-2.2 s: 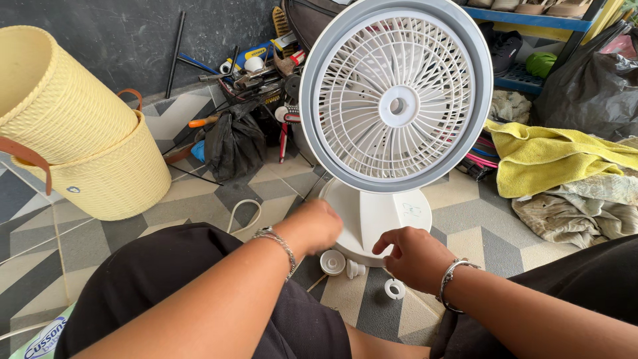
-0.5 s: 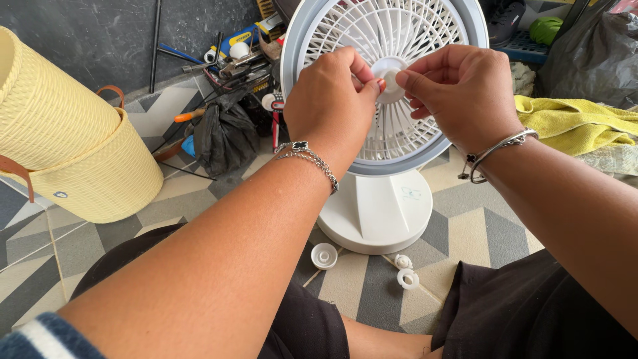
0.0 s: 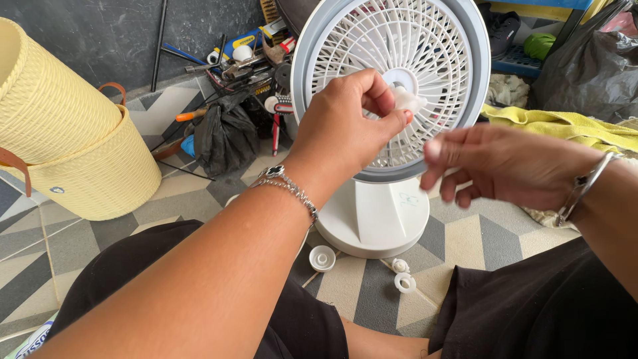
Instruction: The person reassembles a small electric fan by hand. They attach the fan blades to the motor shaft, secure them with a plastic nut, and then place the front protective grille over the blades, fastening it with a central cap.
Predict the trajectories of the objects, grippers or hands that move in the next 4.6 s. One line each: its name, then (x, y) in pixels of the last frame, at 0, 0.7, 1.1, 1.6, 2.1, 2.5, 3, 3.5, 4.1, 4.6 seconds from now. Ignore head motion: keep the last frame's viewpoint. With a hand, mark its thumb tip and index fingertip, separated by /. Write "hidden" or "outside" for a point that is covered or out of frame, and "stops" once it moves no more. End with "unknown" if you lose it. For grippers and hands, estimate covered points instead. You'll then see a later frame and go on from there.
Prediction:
white plastic flanged knob: (407, 101) (336, 179) (363, 137) (372, 90) (372, 90) (379, 86) (399, 90) stops
white plastic ring nut: (405, 283) (398, 184) (408, 107) (406, 87) (410, 87) (419, 86) (460, 77) (464, 77) (471, 89) (464, 120)
left hand: (405, 114)/(381, 110) (339, 179)/(346, 170) (390, 132)/(382, 142) (389, 93)/(382, 88) (393, 90)/(383, 89) (400, 86)/(392, 85) (393, 86)/(396, 76) (398, 87)/(383, 99) (398, 94)/(381, 106) (401, 90)/(385, 88)
right hand: (424, 158)/(419, 171) (414, 166)/(401, 177) (430, 106)/(419, 101) (405, 89)/(414, 88) (409, 89)/(413, 89) (417, 87)/(418, 91) (466, 78)/(466, 82) (470, 81)/(465, 85) (471, 88)/(465, 100) (472, 109)/(460, 111)

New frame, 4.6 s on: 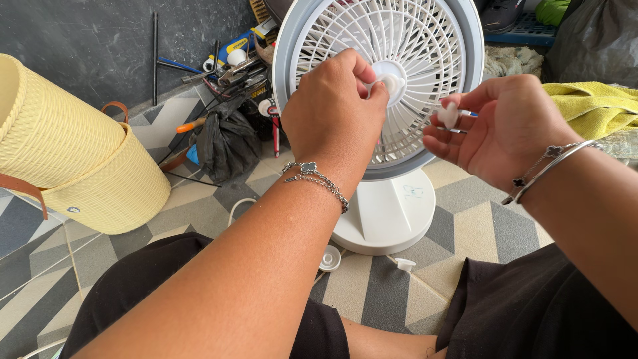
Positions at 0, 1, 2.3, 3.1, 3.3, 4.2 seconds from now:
white plastic flanged knob: (387, 86) (337, 91) (373, 94) (391, 86) (387, 84) (395, 79)
white plastic ring nut: (448, 116) (390, 254) (436, 87) (448, 92) hidden hidden
left hand: (385, 86)/(368, 85) (334, 92)/(320, 108) (363, 95)/(352, 97) (385, 83)/(366, 87) (383, 86)/(357, 78) (380, 91)/(316, 6)
right hand: (466, 97)/(453, 101) (391, 245)/(390, 242) (389, 96)/(397, 72) (406, 85)/(411, 80) (403, 85)/(423, 79) (415, 87)/(488, 35)

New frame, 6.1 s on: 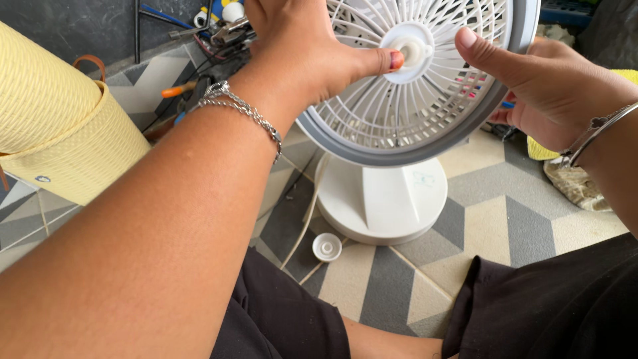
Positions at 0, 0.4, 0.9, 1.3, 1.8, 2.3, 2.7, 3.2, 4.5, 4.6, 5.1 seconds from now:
white electric desk fan: (397, 110) (390, 105) (402, 110) (392, 106) (392, 122) (391, 114) (399, 103) (382, 111) (403, 122) stops
round white front grille: (407, 53) (399, 51) (411, 28) (404, 46) (401, 69) (392, 62) (407, 36) (396, 55) (416, 57) stops
white plastic flanged knob: (408, 53) (456, 284) (456, 284) (456, 284) (456, 284) (456, 284) (456, 284) (441, 277) (445, 105) (428, 72) (418, 62)
left hand: (392, 66)/outside (368, 72)/(270, 5) outside/(260, 4) (322, 4)/(282, 9) (307, 56)/(274, 36) (256, 60)/(287, 55) (278, 18)/(318, 68) (273, 33)/(298, 67) (432, 100)/(425, 96) (419, 66)/(412, 54) (391, 70)/(375, 46)
right hand: (462, 50)/(461, 62) (467, 52)/(447, 87) (485, 30)/(475, 96) (472, 60)/(455, 69) (516, 71)/(467, 105) (369, 253)/(409, 181) (372, 268)/(415, 191) (447, 251)/(464, 237) (466, 96)/(470, 101) (452, 67)/(454, 70) (439, 55)/(461, 57)

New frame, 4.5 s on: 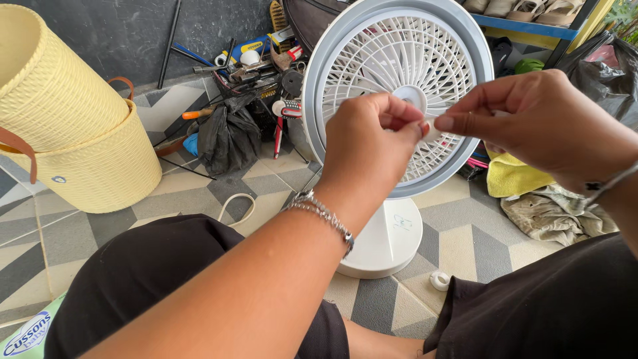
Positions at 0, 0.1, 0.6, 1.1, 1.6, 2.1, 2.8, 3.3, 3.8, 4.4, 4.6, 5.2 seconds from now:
white electric desk fan: (394, 150) (394, 150) (394, 150) (394, 150) (399, 146) (401, 145) (401, 146) (395, 146) (393, 142) stops
white plastic flanged knob: (430, 129) (420, 109) (412, 104) (412, 109) (414, 108) (416, 104) (416, 110) (414, 105) (403, 98) (413, 93) (414, 94) (405, 100)
small white plastic plug: hidden hidden hidden hidden hidden hidden (447, 132) (448, 135) (452, 105) hidden hidden hidden
left hand: (419, 133)/(413, 130) (410, 109)/(406, 101) (390, 110)/(380, 92) (401, 106)/(388, 102) (399, 112)/(387, 65) (395, 111)/(392, 71) (380, 139)/(383, 30) (373, 144)/(354, 40) (372, 141)/(338, 35) (363, 82)/(322, 45) (362, 82)/(320, 43) (354, 78)/(341, 50)
right hand: (442, 133)/(445, 139) (433, 112)/(434, 115) (424, 104)/(439, 107) (421, 111)/(432, 113) (423, 112)/(433, 109) (422, 110)/(433, 103) (404, 128)/(424, 105) (406, 120)/(420, 94) (403, 104)/(433, 92) (424, 110)/(498, 96) (422, 109)/(484, 109) (411, 109)/(487, 117)

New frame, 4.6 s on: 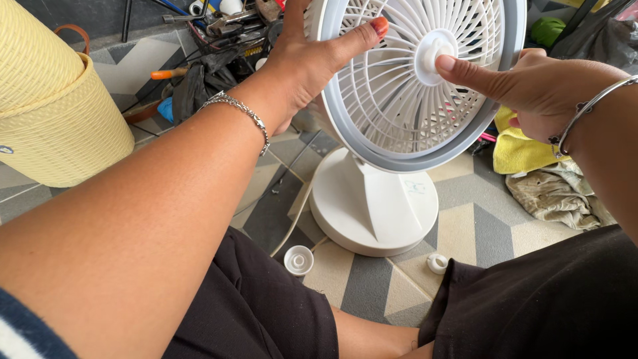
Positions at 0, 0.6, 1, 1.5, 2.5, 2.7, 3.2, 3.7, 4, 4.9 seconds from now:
white electric desk fan: (411, 110) (409, 114) (409, 114) (412, 114) (350, 115) (351, 118) (361, 110) (361, 110) (377, 105) (411, 127)
round white front grille: (435, 58) (427, 65) (422, 64) (408, 75) stops
white plastic flanged knob: (435, 59) (424, 66) (429, 105) (401, 315) (410, 246) (413, 246) (403, 215) (463, 234) (464, 277) hidden
left hand: (380, 39)/outside (373, 33)/outside (348, 41)/(291, 42) (304, 126)/(328, 166) (274, 94)/(328, 151) (279, 101)/(338, 156) (252, 133)/(311, 157) (271, 77)/(271, 109) (286, 60)/(305, 82) (319, 78)/(321, 95)
right hand: (446, 78)/(512, 79) (434, 77)/(518, 88) (482, 84)/(540, 92) (374, 284)/(416, 238) (415, 199)/(412, 224) (424, 211)/(425, 232) (419, 200)/(417, 216) (452, 205)/(455, 219) (454, 251)/(453, 257) (427, 260)/(438, 232)

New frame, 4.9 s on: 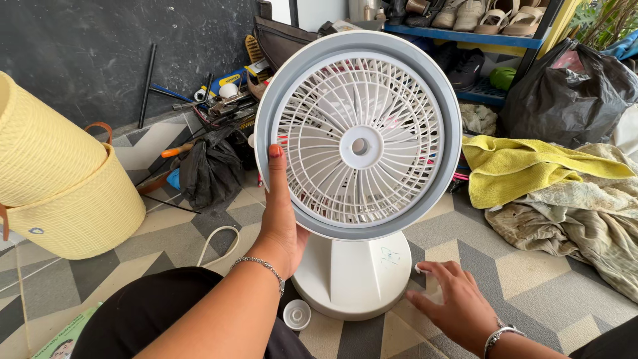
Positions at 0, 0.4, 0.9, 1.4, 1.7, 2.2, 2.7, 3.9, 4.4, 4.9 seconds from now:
white electric desk fan: (357, 182) (352, 178) (366, 168) (363, 170) (352, 179) (346, 180) (340, 177) (348, 181) stops
round white front grille: (360, 147) (360, 147) (360, 147) (360, 147) (365, 141) (359, 144) (487, 260) (455, 249) stops
white plastic flanged knob: hidden hidden (427, 293) (427, 293) (427, 293) (427, 293) (427, 293) (427, 292) (351, 183) (319, 159)
left hand: (271, 152)/(289, 156) (270, 149)/(285, 155) (273, 130)/(299, 151) (282, 132)/(293, 156) (266, 142)/(281, 164) (250, 153)/(281, 163) (252, 151)/(282, 165) (255, 153)/(296, 156) (309, 164)/(279, 147) (304, 189)/(266, 147)
right hand: (411, 297)/(420, 267) (377, 282)/(401, 235) (337, 304)/(385, 241) (401, 242)/(425, 214) (356, 187)/(375, 152) (338, 199)/(368, 149) (494, 216)/(505, 216) (428, 288)/(431, 280) (377, 172)/(393, 160) (344, 147)/(362, 140)

